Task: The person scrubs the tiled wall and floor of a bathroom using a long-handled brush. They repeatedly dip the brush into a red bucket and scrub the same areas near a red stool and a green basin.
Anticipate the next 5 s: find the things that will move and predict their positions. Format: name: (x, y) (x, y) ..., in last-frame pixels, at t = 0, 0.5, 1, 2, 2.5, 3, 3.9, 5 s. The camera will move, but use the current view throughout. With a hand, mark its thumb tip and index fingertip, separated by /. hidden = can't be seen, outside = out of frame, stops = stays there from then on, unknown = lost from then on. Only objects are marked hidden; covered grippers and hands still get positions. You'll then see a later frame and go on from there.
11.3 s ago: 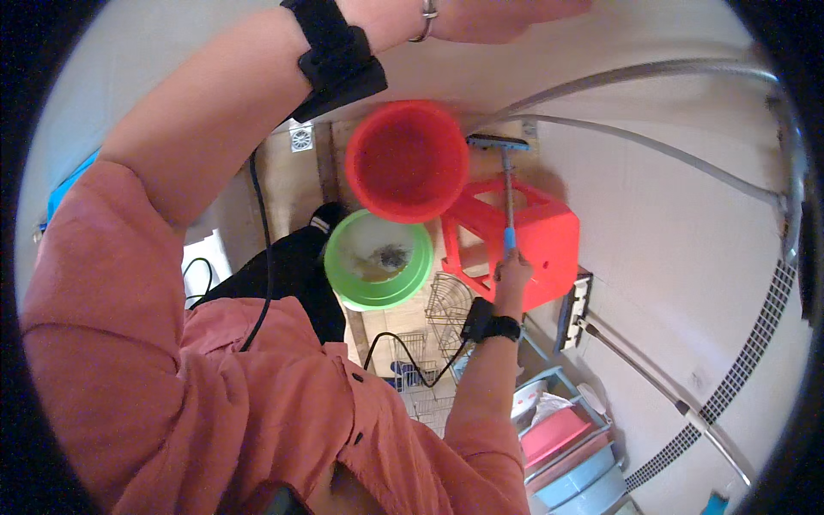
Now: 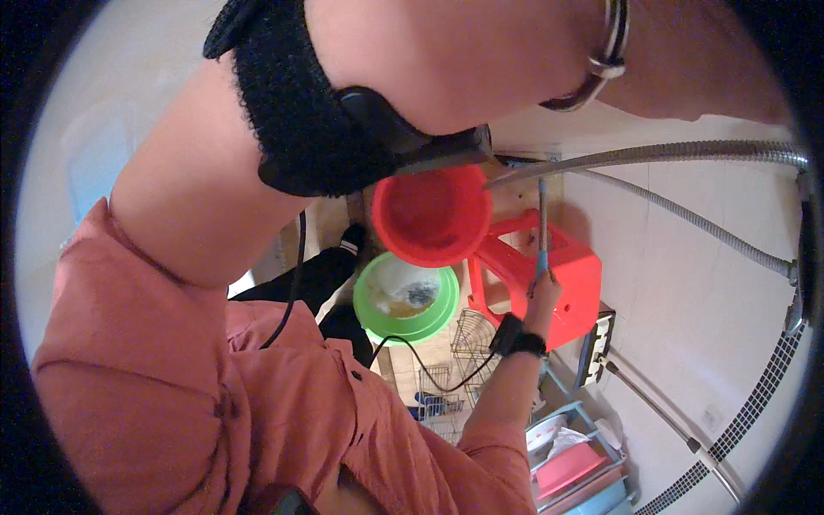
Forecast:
long-handled scrub brush with blue grip: (542, 219) (536, 231) (535, 250) (477, 346) (464, 370) (463, 367) (477, 380) (477, 355)
right hand: (545, 270)/(539, 273) (537, 276)/(532, 280) (526, 305)/(526, 303) (474, 416)/(486, 408) (462, 431)/(473, 423) (460, 426)/(471, 413) (484, 428)/(491, 416) (480, 413)/(491, 404)

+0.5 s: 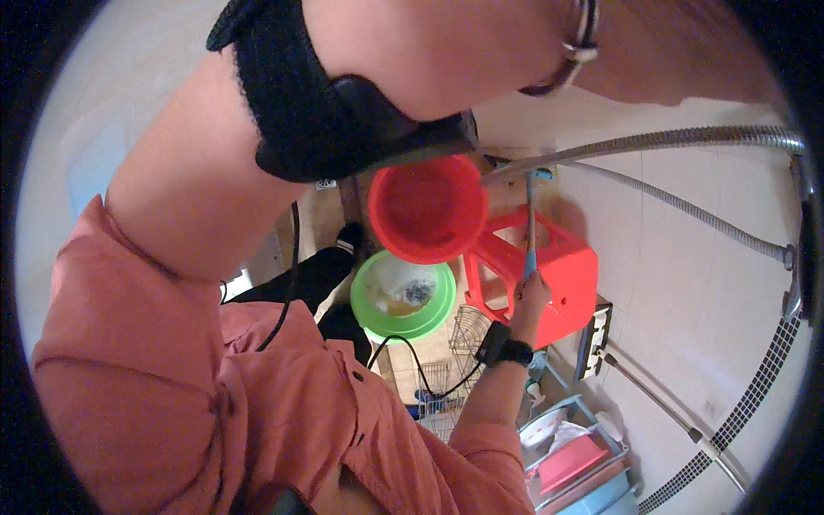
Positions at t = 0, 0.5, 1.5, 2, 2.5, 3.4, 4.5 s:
long-handled scrub brush with blue grip: (530, 225) (530, 244) (476, 341) (463, 365) (462, 362) (476, 375) (475, 349)
right hand: (533, 270)/(528, 274) (523, 299)/(523, 297) (475, 411)/(486, 403) (463, 426)/(474, 418) (460, 421)/(471, 408) (485, 423)/(492, 410) (480, 408)/(491, 399)

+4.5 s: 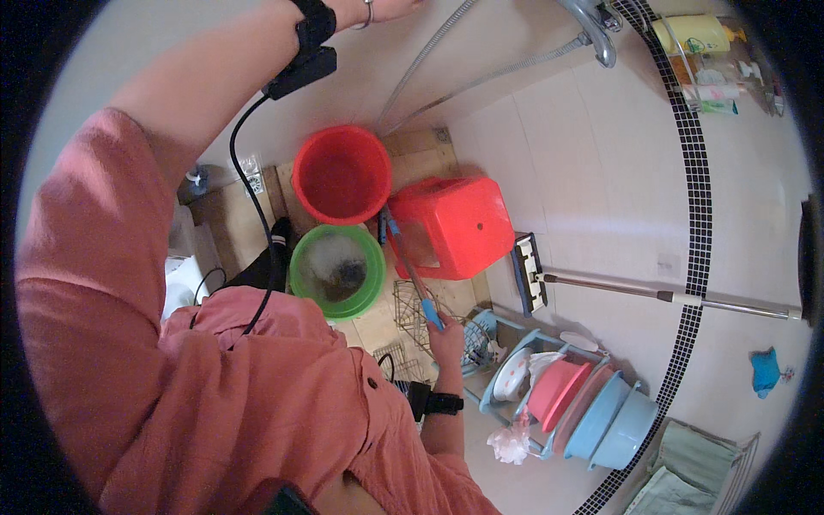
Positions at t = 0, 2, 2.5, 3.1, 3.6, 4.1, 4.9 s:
long-handled scrub brush with blue grip: (407, 265) (445, 159) (444, 173) (438, 167) (439, 167) (439, 157) (441, 167)
right hand: (431, 322)/(440, 314) (468, 191)/(466, 190) (462, 210)/(459, 211) (463, 204)/(461, 204) (453, 203)/(452, 202) (455, 191)/(452, 191) (459, 200)/(457, 198)

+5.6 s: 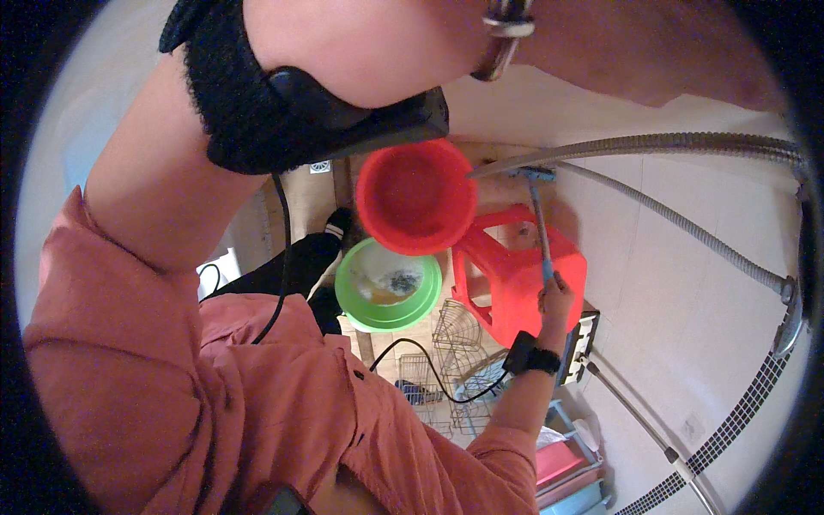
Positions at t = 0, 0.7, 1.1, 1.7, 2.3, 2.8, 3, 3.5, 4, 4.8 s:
long-handled scrub brush with blue grip: (539, 225) (547, 213) (528, 231) (526, 230) (520, 231) (527, 219) (531, 228) (524, 228) (521, 228) (514, 237)
left hand: outside outside outside outside (466, 4)/(426, 3) (445, 33)/(399, 25) (442, 25)/(396, 14) outside outside outside
right hand: (550, 277)/(554, 269) (550, 266)/(546, 263) (534, 286)/(534, 280) (537, 285)/(536, 279) (525, 281)/(522, 277) (523, 272)/(519, 271) (535, 282)/(533, 277) (530, 280)/(524, 278) (521, 279)/(516, 280) (510, 292)/(508, 293)

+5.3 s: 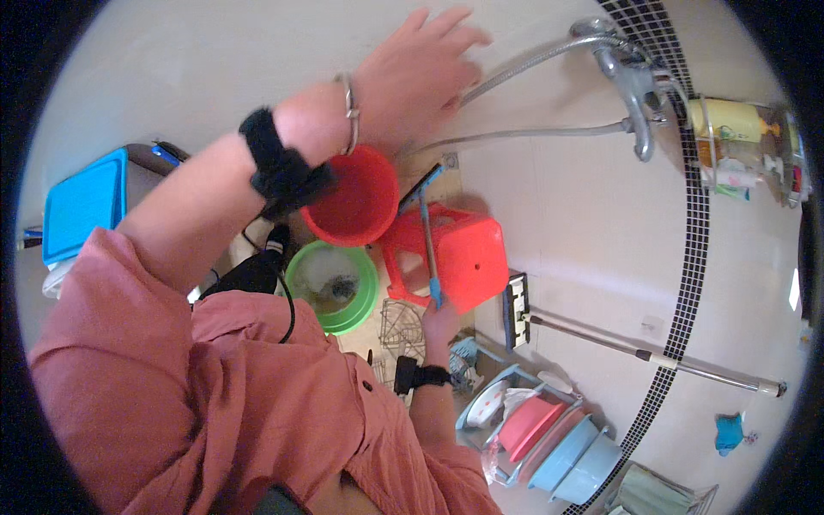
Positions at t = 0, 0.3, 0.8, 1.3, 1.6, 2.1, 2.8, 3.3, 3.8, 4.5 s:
long-handled scrub brush with blue grip: (429, 245) (409, 262) (393, 324) (397, 331) (406, 313) (424, 284) (439, 261) stops
left hand: (450, 96)/(468, 80) (378, 174)/(394, 147) (327, 219)/(325, 217) (377, 168)/(374, 162) (415, 177)/(411, 166) (410, 108)/(420, 93) outside outside outside outside
right hand: (433, 301)/(443, 296) (424, 328)/(432, 324) (412, 378)/(420, 369) (412, 383)/(417, 375) (431, 348)/(432, 345) (460, 298)/(461, 294) (491, 267)/(512, 271) (449, 283)/(457, 280) outside outside

